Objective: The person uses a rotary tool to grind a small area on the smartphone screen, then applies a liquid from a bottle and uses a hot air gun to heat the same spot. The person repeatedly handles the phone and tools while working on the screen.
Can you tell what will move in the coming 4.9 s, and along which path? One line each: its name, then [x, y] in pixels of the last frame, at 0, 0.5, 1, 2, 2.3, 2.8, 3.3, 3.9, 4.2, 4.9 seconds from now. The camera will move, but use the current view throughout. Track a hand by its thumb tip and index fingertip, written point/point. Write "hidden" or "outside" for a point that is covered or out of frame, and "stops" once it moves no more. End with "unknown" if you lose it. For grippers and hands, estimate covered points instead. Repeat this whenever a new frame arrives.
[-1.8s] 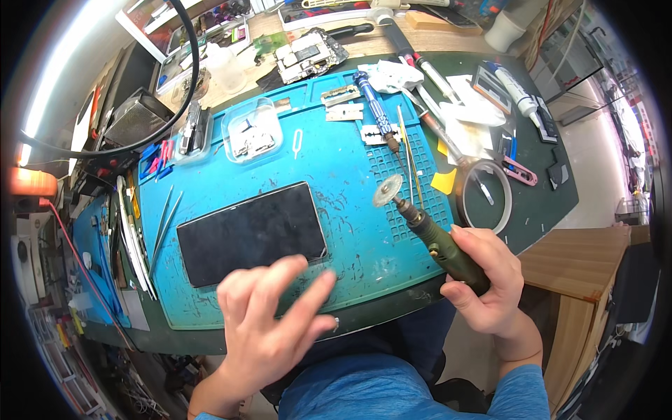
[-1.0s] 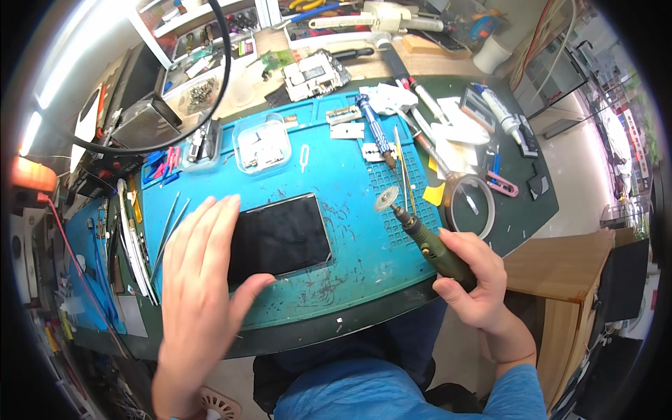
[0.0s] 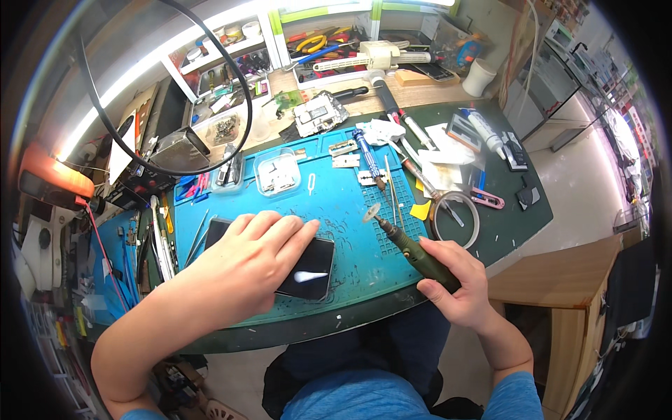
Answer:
black smartphone: [284, 260] [310, 236] [310, 246] [251, 253] [255, 255] [258, 252] [263, 247] [267, 262] [276, 270] [281, 263]
green rotary tool: [418, 256] [422, 249] [421, 239] [414, 249] [393, 274] [379, 289] [388, 279] [394, 269] [387, 266] [395, 269]
left hand: [269, 282]/[311, 231] [285, 271]/[319, 283] [309, 277]/[273, 197] [237, 266]/[237, 266] [220, 285]/[222, 276] [290, 313]/[244, 260] [260, 294]/[248, 246] [239, 283]/[290, 234] [241, 298]/[286, 252] [254, 279]/[303, 251]
right hand: [417, 285]/[420, 239] [417, 278]/[420, 232] [422, 271]/[427, 225] [416, 280]/[416, 234] [406, 300]/[393, 259] [396, 318]/[380, 277] [396, 307]/[389, 262] [401, 300]/[397, 252] [400, 297]/[390, 250] [411, 301]/[401, 252]

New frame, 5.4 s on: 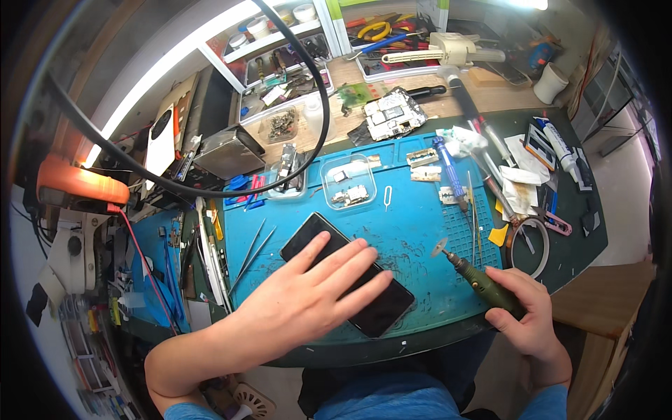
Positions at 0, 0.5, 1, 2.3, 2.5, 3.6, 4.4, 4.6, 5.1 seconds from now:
black smartphone: [349, 275] [346, 268] [354, 275] [359, 239] [360, 239] [329, 268] [335, 270] [342, 267] [336, 273]
green rotary tool: [483, 285] [486, 280] [488, 273] [491, 264] [491, 264] [486, 271] [487, 277] [491, 278] [474, 299]
dark metal tweezers: [250, 254] [247, 242] [241, 237] stops
left hand: [338, 302]/[387, 274] [239, 270]/[235, 233] [298, 256]/[353, 228] [294, 261]/[321, 212] [289, 254]/[319, 218] [263, 263]/[284, 252] [288, 269]/[273, 219] [282, 258]/[282, 225] [404, 362]/[417, 341]
right hand: [485, 319]/[486, 270] [487, 315]/[489, 267] [489, 306]/[493, 259] [493, 299]/[495, 255] [493, 300]/[495, 255] [487, 305]/[492, 258] [487, 309]/[492, 261] [488, 311]/[493, 262] [474, 327]/[475, 285]

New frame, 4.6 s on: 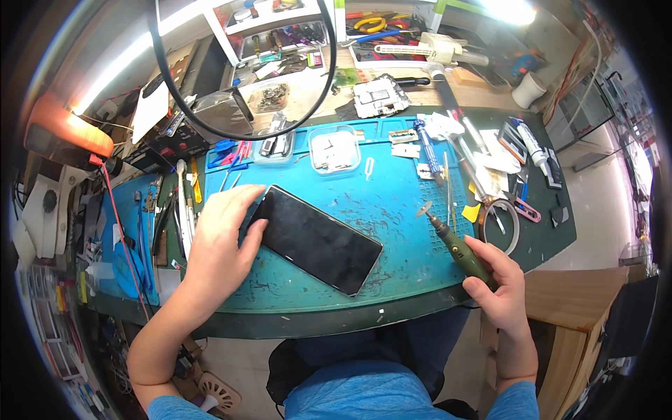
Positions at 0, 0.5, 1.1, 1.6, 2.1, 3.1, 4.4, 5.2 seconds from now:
green rotary tool: [462, 253] [446, 272] [447, 286] [445, 292] [440, 272] [438, 284] [447, 264] [448, 257]
left hand: [257, 225]/[260, 190] [378, 335]/[392, 310] [438, 326]/[444, 293] [434, 323]/[441, 297] [358, 298]/[351, 243] [324, 313]/[326, 285] [343, 308]/[351, 296] [325, 304]/[323, 272]
right hand: [460, 284]/[463, 239] [447, 301]/[447, 258] [449, 311]/[446, 276] [448, 321]/[446, 283] [447, 302]/[444, 259] [440, 314]/[442, 269] [442, 305]/[454, 253] [443, 300]/[461, 245]

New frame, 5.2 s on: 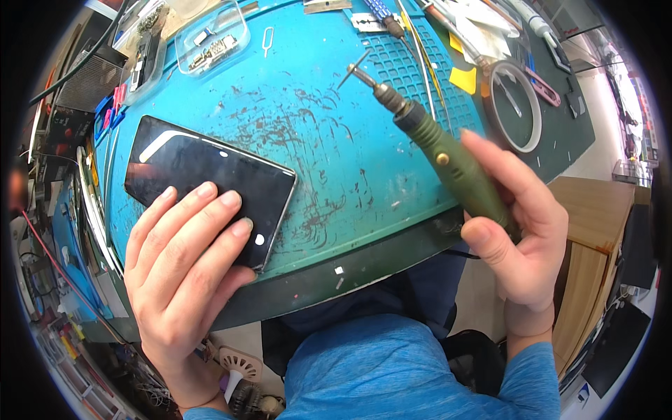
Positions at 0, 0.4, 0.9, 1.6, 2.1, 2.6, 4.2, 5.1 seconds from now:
black smartphone: [210, 191] [212, 186] [213, 172] stops
green rotary tool: [446, 157] [440, 174] [404, 190] [392, 199] [387, 199] [386, 199] [378, 199] [378, 199]
left hand: [259, 272]/[239, 223] [269, 247]/[248, 202] [422, 282]/[391, 205] [421, 284]/[379, 212] [417, 283]/[376, 214] [415, 281]/[375, 213] [411, 283]/[372, 212] [409, 281]/[370, 211]
right hand: [453, 241]/[462, 138] [439, 261]/[451, 149] [427, 254]/[424, 180] [418, 257]/[413, 193] [416, 260]/[411, 195] [416, 259]/[411, 195] [414, 263]/[407, 193] [409, 261]/[409, 195]

